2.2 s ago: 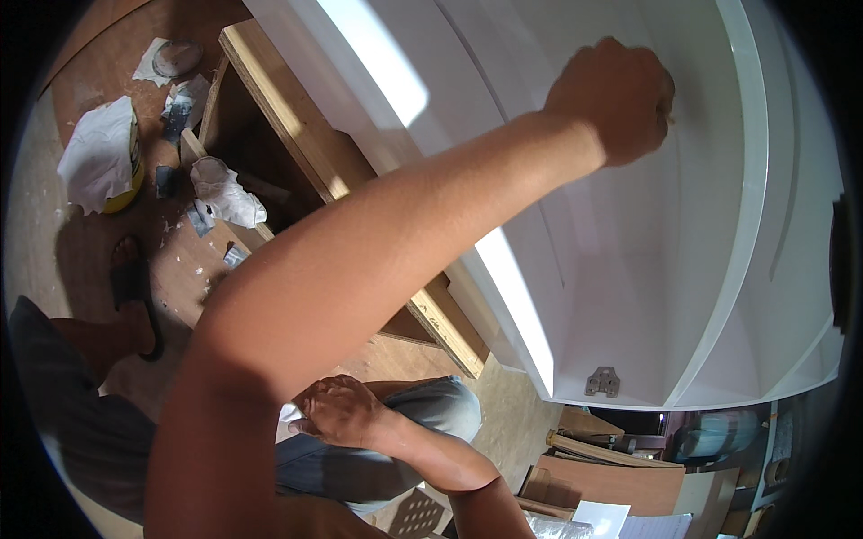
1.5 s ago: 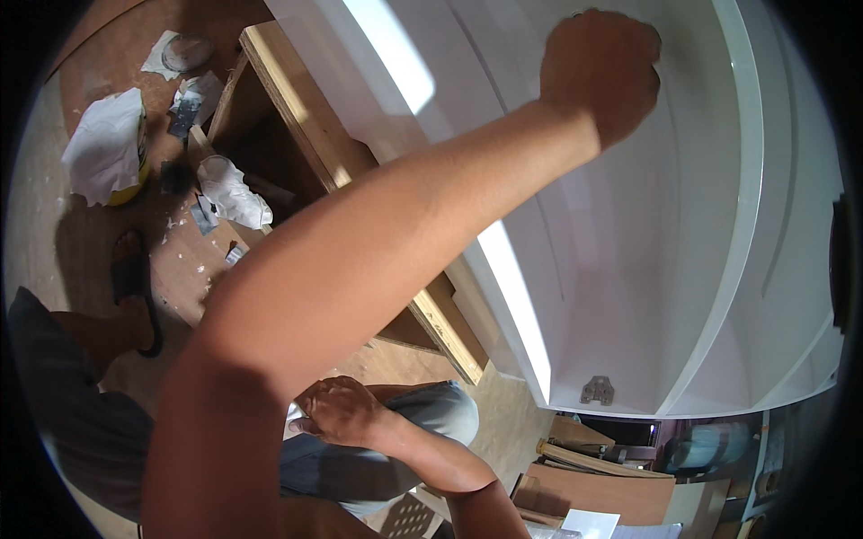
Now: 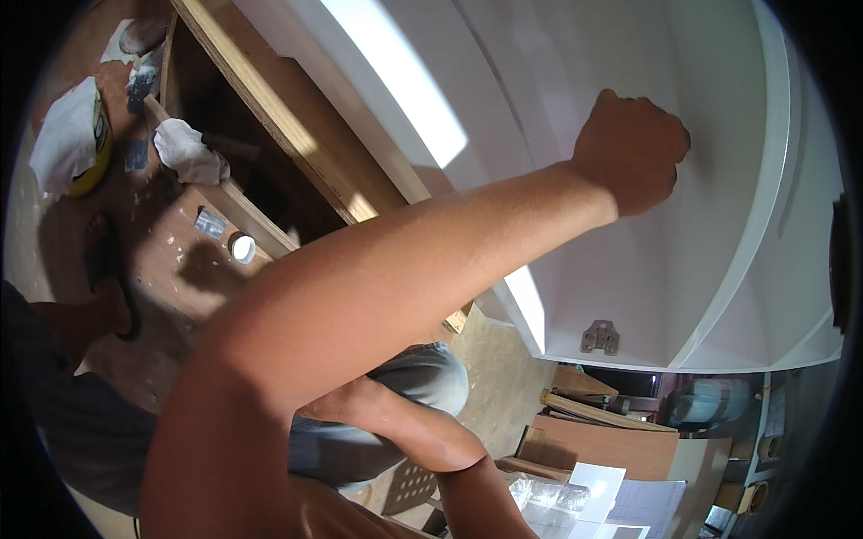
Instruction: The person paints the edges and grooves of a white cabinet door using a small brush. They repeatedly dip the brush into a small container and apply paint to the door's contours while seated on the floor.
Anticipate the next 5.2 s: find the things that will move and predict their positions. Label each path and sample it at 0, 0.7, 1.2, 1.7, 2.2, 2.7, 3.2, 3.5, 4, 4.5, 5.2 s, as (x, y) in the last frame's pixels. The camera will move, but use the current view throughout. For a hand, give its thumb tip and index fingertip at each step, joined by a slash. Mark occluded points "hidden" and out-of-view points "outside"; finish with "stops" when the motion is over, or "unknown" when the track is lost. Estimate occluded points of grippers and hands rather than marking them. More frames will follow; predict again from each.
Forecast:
small wooden paintbrush: (680, 163) outside outside hidden hidden outside (666, 28) (680, 106) (566, 39) (177, 46) (211, 244)
small white wiping rag: hidden (263, 380) (263, 374) (264, 368) (258, 370) (257, 371) (278, 379) (266, 376) (247, 372) (230, 367) (232, 438)
left hand: (661, 159)/(658, 159) outside unknown
right hand: (278, 397)/(266, 372) (269, 388)/(261, 353) (271, 381)/(256, 353) (273, 381)/(262, 349) (256, 383)/(249, 342) (255, 384)/(251, 343) (280, 390)/(275, 355) (283, 399)/(273, 359) (267, 393)/(269, 357) (252, 383)/(246, 351) (253, 438)/(248, 419)

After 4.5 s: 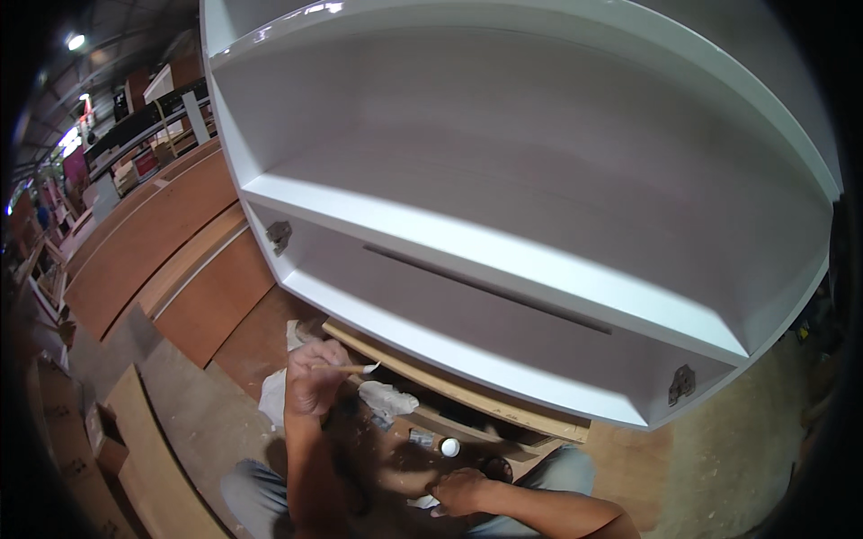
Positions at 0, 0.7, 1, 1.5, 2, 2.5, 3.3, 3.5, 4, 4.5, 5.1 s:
small wooden paintbrush: (344, 369) (419, 447) (433, 445) (435, 446) (437, 445) (427, 454) (369, 424) (336, 390) (552, 320) (581, 318) (581, 319)
small white wiping rag: (425, 503) outside outside outside (430, 536) (425, 530) (412, 512) (415, 506) (451, 501) stops
left hand: (339, 371)/(340, 365) (426, 449)/(426, 447) (440, 444)/(437, 440) (442, 446)/(441, 441) (441, 446)/(442, 441) (428, 456)/(425, 451) (358, 427)/(359, 423) (329, 395)/(323, 392) (545, 330)/(543, 317) (581, 318)/(581, 314) (582, 320)/(581, 315)
right hand: (440, 510)/(438, 494) outside/(440, 537) outside/(453, 536) (452, 536)/(451, 532) (451, 536)/(449, 529) (447, 528)/(446, 528) (428, 524)/(428, 508) (431, 517)/(429, 502) (458, 513)/(462, 496) stops

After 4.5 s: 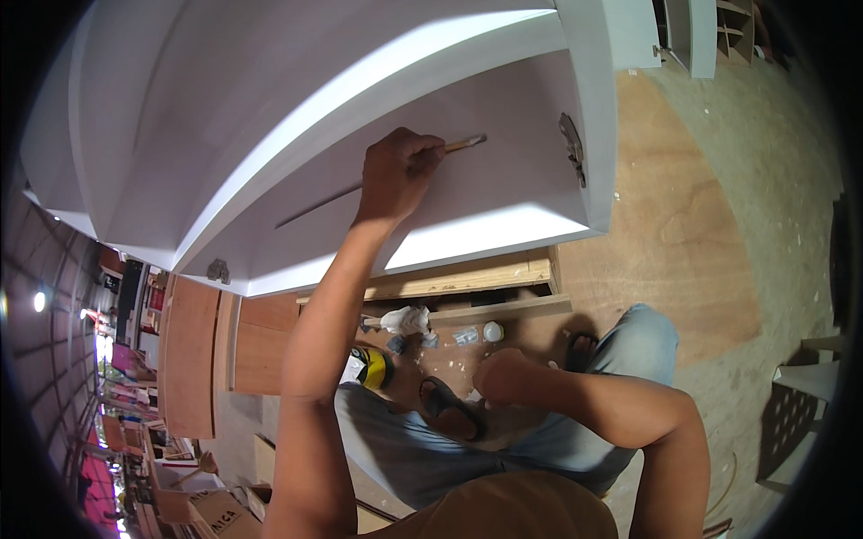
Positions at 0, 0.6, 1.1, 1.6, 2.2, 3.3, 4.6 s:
small wooden paintbrush: (442, 150) (444, 150) (446, 147) (446, 147) (368, 179) (445, 145) (342, 190)
left hand: (439, 151)/(440, 146) (443, 151)/(442, 146) (445, 149)/(446, 144) (441, 150)/(441, 145) (367, 182)/(364, 177) (442, 146)/(439, 138) (338, 192)/(338, 187)

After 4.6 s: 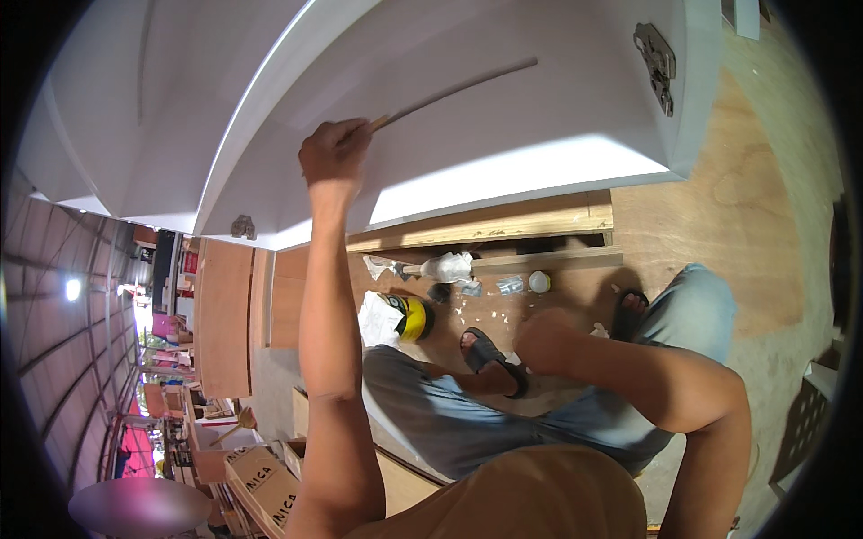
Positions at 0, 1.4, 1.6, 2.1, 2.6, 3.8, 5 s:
small wooden paintbrush: (369, 127) (384, 120) (366, 132) (311, 174) (487, 296) (529, 286) (474, 308)
small white wiping rag: (515, 358) (515, 357) (516, 358) (511, 366) (493, 435) hidden (507, 404)
left hand: (365, 130)/(365, 124) (383, 124)/(378, 118) (365, 134)/(360, 129) (306, 189)/(306, 181) (491, 298)/(492, 299) (531, 282)/(529, 278) (467, 309)/(469, 308)
right hand: (534, 365)/(534, 352) (538, 356)/(536, 352) (539, 359)/(538, 353) (528, 367)/(531, 361) (508, 427)/(510, 420) (517, 411)/(520, 406) (521, 406)/(520, 390)

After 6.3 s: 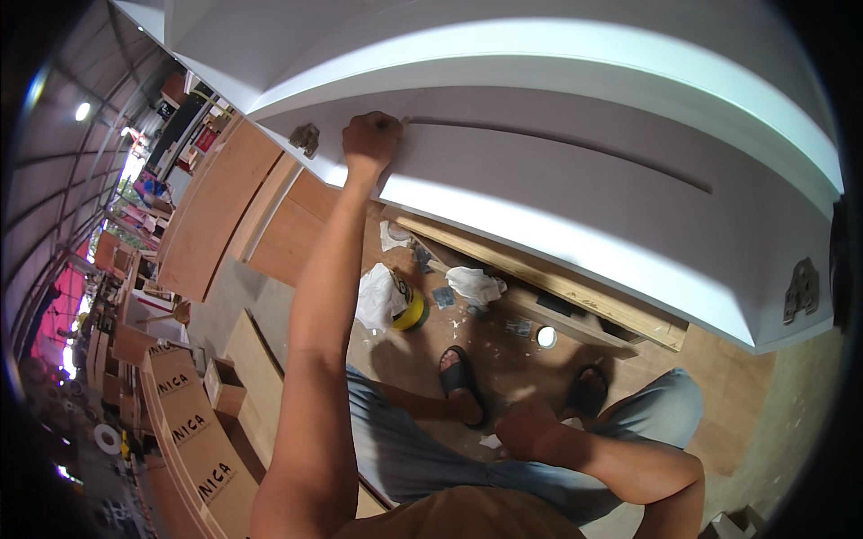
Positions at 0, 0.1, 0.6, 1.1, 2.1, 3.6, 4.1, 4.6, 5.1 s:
small wooden paintbrush: (396, 123) (405, 118) (472, 124) (403, 118) (393, 114) (492, 122) (409, 117) (388, 121) (406, 118)
left hand: (395, 122)/(394, 122) (405, 120)/(403, 119) (469, 130)/(468, 124) (401, 119)/(397, 115) (393, 113)/(390, 115) (491, 126)/(488, 119) (407, 121)/(405, 116) (385, 120)/(382, 117) (398, 121)/(395, 121)

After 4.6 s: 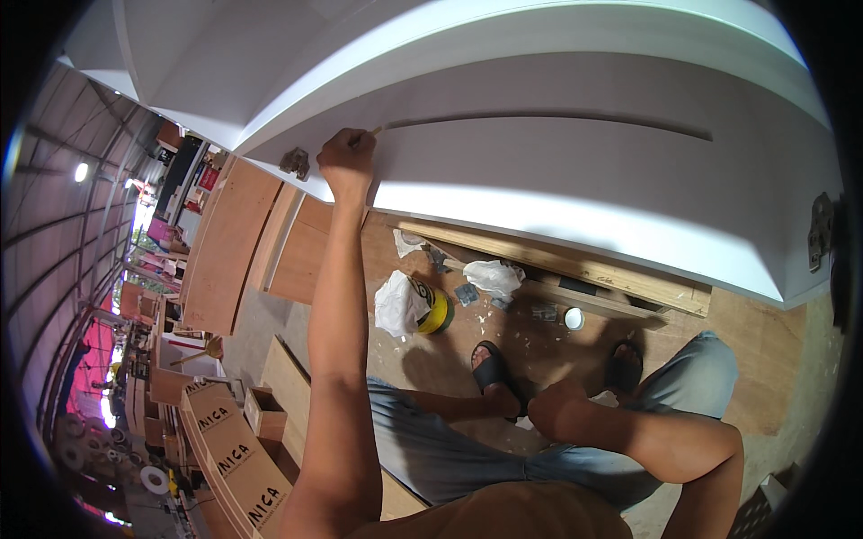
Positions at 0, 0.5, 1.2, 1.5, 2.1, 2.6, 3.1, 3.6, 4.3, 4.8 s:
small wooden paintbrush: (371, 135) (388, 129) (432, 120) (497, 114) (645, 119) (646, 118) (544, 111) (445, 117) (334, 163) (379, 340)
small white wiping rag: (525, 423) (524, 423) (524, 423) (521, 426) (520, 420) (520, 416) (528, 419) (529, 417) (536, 401) (567, 393)
left hand: (367, 135)/(365, 132) (380, 133)/(378, 133) (434, 122)/(430, 120) (498, 117)/(493, 113) (647, 126)/(640, 117) (642, 120)/(638, 108) (544, 114)/(535, 105) (444, 120)/(438, 115) (328, 173)/(331, 174) (366, 348)/(367, 349)
right hand: (546, 422)/(548, 421) (545, 424)/(547, 420) (538, 429)/(543, 419) (533, 420)/(533, 414) (533, 414)/(522, 406) (542, 419)/(540, 409) (541, 418)/(535, 408) (544, 429)/(553, 415) (552, 410)/(559, 393) (553, 405)/(561, 387)

